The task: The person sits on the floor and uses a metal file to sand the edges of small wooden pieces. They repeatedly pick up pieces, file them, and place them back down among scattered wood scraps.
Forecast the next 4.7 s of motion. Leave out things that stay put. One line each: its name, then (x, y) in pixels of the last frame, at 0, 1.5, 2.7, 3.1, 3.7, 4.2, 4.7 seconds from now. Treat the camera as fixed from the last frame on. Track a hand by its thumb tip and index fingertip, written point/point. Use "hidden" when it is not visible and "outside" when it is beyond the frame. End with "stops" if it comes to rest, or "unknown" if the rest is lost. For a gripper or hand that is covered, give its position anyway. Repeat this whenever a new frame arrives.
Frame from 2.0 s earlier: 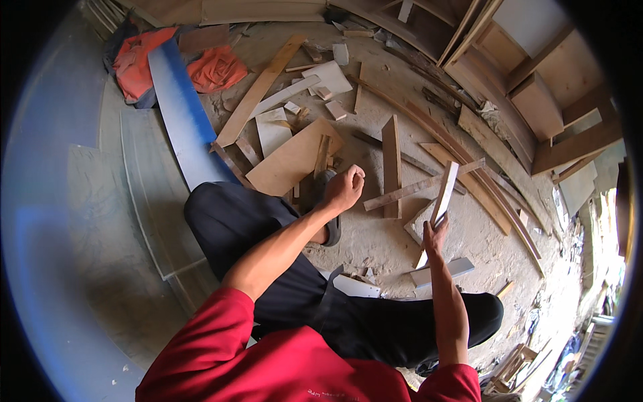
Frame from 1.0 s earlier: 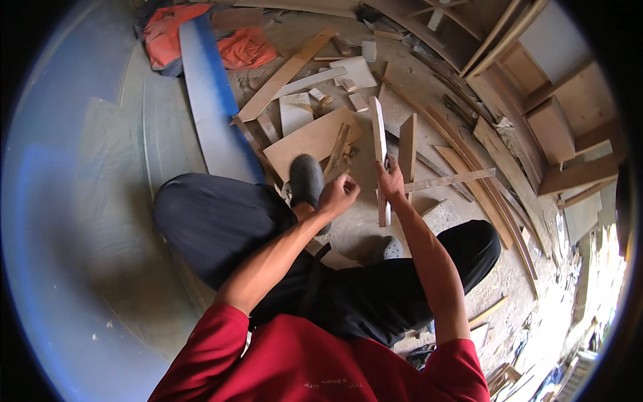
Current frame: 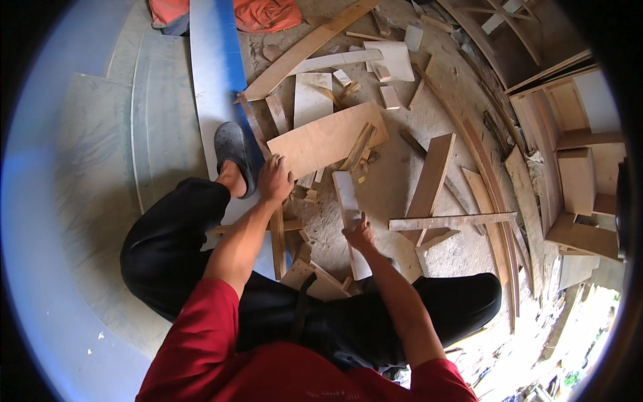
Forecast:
narrow white board: (351, 221) (358, 225) (358, 219) (353, 237) stops
rectangular light plywood panel: (328, 141) (323, 173) (325, 131) (376, 151) (409, 169) (383, 178) (392, 167)
left hand: (292, 173)/(280, 157) (293, 174)/(279, 172) (288, 161)/(301, 179) (318, 157)/(322, 172) (395, 194)/(381, 183) (378, 184)/(367, 179) (387, 172)/(379, 167)
right hand: (342, 232)/(363, 212) (350, 233)/(369, 218) (344, 220)/(363, 206) (387, 176)/(353, 167) (376, 215)/(384, 199) (351, 244)/(359, 239) (366, 251)/(373, 250)

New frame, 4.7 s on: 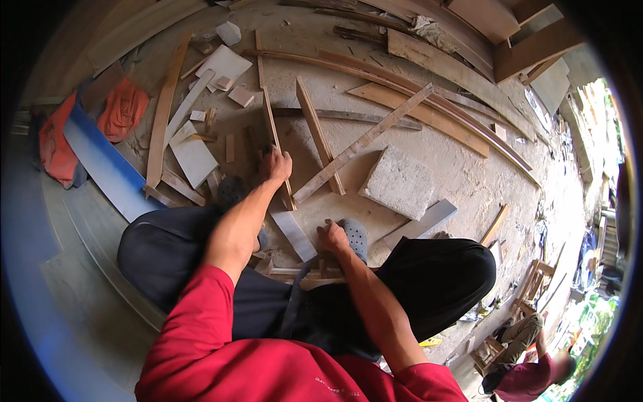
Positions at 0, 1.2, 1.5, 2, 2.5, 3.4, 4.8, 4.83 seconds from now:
rectangular light plywood panel: (276, 147) (297, 119) (298, 116) (306, 112) (306, 118) (315, 121) (308, 141) (308, 142)
wooden frame of a board with two stick legs: (318, 136) (318, 136) (318, 134) (320, 133) (320, 131) (342, 151) (351, 204) (351, 204)
left hand: (284, 151)/(277, 153) (302, 122)/(291, 121) (305, 118)/(299, 118) (312, 115)/(304, 113) (304, 131)/(311, 140) (311, 135)/(325, 153) (314, 154)/(327, 169) (314, 156)/(327, 169)
right hand: (317, 228)/(327, 222) (336, 200)/(347, 187) (337, 190)/(340, 183) (333, 195)/(338, 186) (340, 192)/(343, 183) (366, 155)/(371, 157) (326, 168)/(328, 155) (326, 169)/(328, 156)

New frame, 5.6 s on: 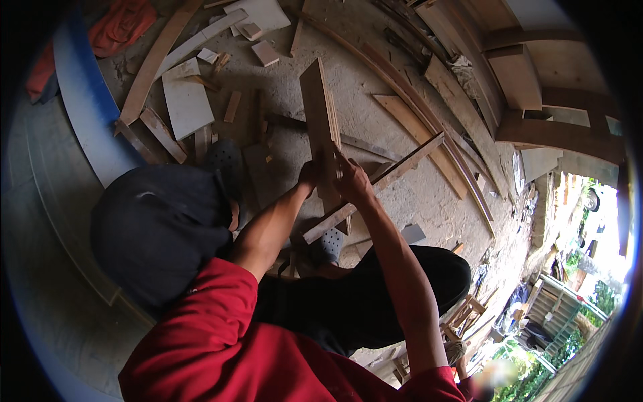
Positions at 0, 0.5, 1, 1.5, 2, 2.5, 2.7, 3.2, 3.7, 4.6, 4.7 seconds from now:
rectangular light plywood panel: (320, 136) (322, 140) (323, 140) (323, 139) (324, 146) (317, 151) (317, 148) (315, 145) (296, 101) (471, 221) (477, 223)
wooden frame of a board with two stick legs: (344, 206) (344, 206) (344, 206) (344, 206) (344, 206) (344, 206) (344, 206) (335, 167) (346, 173) (326, 174) (328, 181)
left hand: (321, 150)/(323, 167) (325, 156)/(335, 165) (323, 156)/(332, 165) (320, 158)/(313, 165) (332, 95)/(320, 88) (327, 94)/(316, 82) (327, 94)/(321, 72) (321, 99)/(303, 90) (307, 56)/(290, 53) (382, 192)/(362, 174) (384, 190)/(363, 174)
right hand: (338, 178)/(339, 143) (341, 181)/(339, 147) (339, 179)/(339, 145) (340, 178)/(339, 148) (339, 181)/(333, 149) (372, 176)/(378, 162) (357, 225)/(358, 226) (343, 228)/(341, 235) (352, 226)/(356, 226) (447, 263)/(446, 255) (451, 264)/(452, 255)

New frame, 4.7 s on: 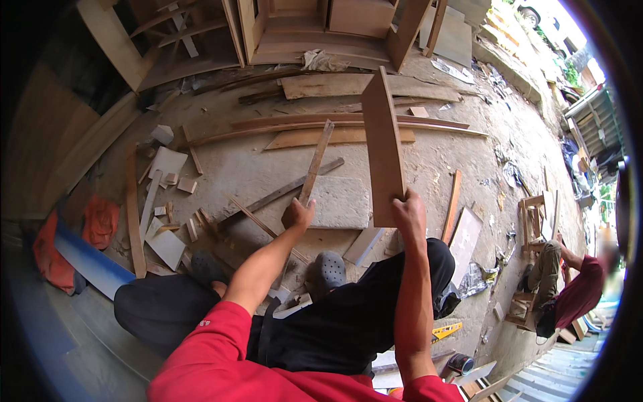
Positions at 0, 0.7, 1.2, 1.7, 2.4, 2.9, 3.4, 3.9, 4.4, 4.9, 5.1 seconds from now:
rectangular light plywood panel: (383, 148) (399, 128) (290, 162) (288, 165) (279, 168) (286, 167) (296, 161) (302, 153) (296, 156) (302, 157) (305, 153)
wooden frame of a board with two stick legs: (263, 229) (284, 185) (264, 205) (251, 192) (236, 171) (242, 187) (240, 201) (217, 211) (239, 200) (241, 205) (236, 206)
left hand: (317, 201)/(298, 204) (265, 168)/(263, 169) (247, 150)/(251, 152) (234, 141)/(247, 147) (239, 124)/(239, 123) (243, 129)/(244, 132) (212, 115)/(230, 112) (238, 117)/(246, 131) (254, 122)/(248, 124) (264, 137)/(259, 121) (265, 140)/(258, 124)
right hand: (399, 200)/(398, 193) (411, 180)/(412, 172) (344, 213)/(342, 206) (336, 197)/(329, 199) (316, 192)/(318, 181) (306, 156)/(328, 131) (310, 146)/(324, 125) (309, 138)/(328, 118) (305, 137)/(323, 115) (312, 141)/(328, 119) (316, 140)/(329, 122)

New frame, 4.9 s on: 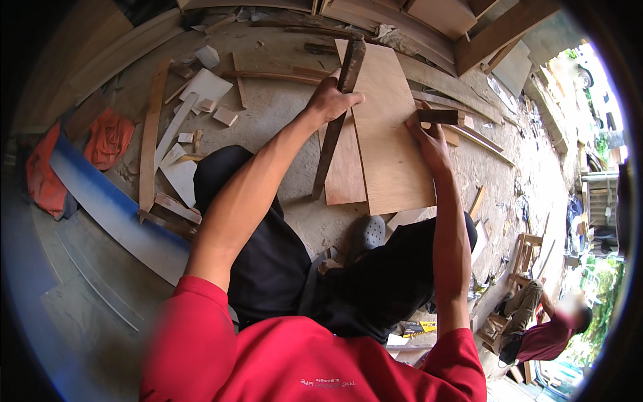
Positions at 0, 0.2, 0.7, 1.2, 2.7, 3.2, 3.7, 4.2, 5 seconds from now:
rectangular light plywood panel: (388, 131) (392, 128) (374, 132) (363, 136) (356, 139) (357, 140) (358, 140) (361, 141) (363, 140)
wooden frame of a board with two stick legs: (343, 163) (343, 162) (336, 161) (333, 168) (320, 145) (322, 146) (323, 153) (327, 162) (332, 166)
left hand: (368, 98)/(357, 78) (366, 101)/(357, 81) (355, 121)/(341, 101) (346, 132)/(336, 118) (319, 135)/(321, 133) (323, 136)/(326, 128) (325, 136)/(327, 127) (327, 138)/(329, 136) (322, 115)/(333, 122)
right hand: (409, 122)/(422, 105) (412, 122)/(421, 108) (393, 130)/(398, 119) (382, 133)/(395, 119) (375, 134)/(393, 117) (376, 137)/(392, 119) (377, 137)/(395, 119) stops

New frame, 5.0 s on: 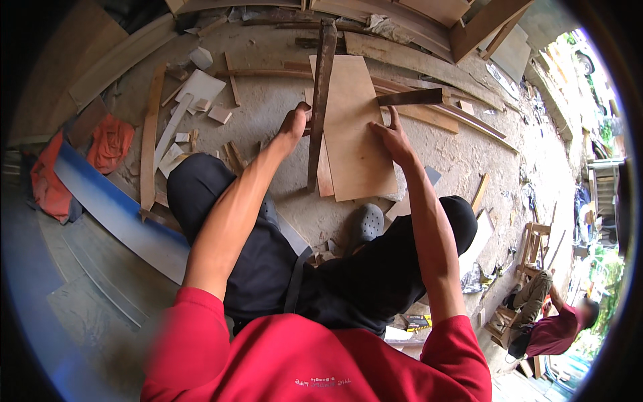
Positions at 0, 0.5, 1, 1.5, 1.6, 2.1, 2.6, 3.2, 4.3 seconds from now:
rectangular light plywood panel: (354, 129) (354, 127) (361, 137) (337, 150) (337, 151) (334, 151) (333, 150) (328, 149) (287, 127)
wooden frame of a board with two stick legs: (321, 156) (321, 152) (325, 153) (316, 150) (311, 150) (304, 143) (293, 144) (291, 141) (266, 152)
left hand: (308, 105)/(321, 112) (313, 109)/(324, 115) (323, 117)/(331, 125) (316, 126)/(310, 123) (319, 124)/(307, 115) (329, 110)/(319, 89) (327, 106)/(318, 89) (331, 104)/(322, 88) (236, 131)/(220, 131)
right hand: (372, 124)/(387, 107) (373, 124)/(388, 107) (373, 132)/(387, 122) (351, 146)/(362, 144) (352, 150)/(363, 146) (355, 194)/(376, 201) (337, 199)/(330, 203) (326, 199)/(320, 203) (348, 131)/(352, 132)

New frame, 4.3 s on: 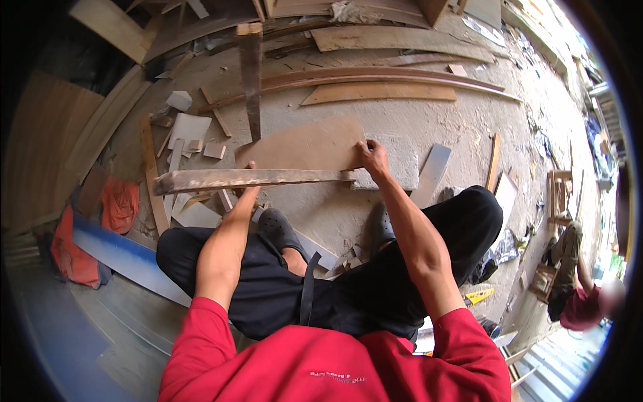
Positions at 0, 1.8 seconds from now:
rectangular light plywood panel: (301, 150) (318, 157)
wooden frame of a board with two stick legs: (286, 178) (322, 189)
left hand: (254, 162)/(238, 165) (280, 173)/(265, 181)

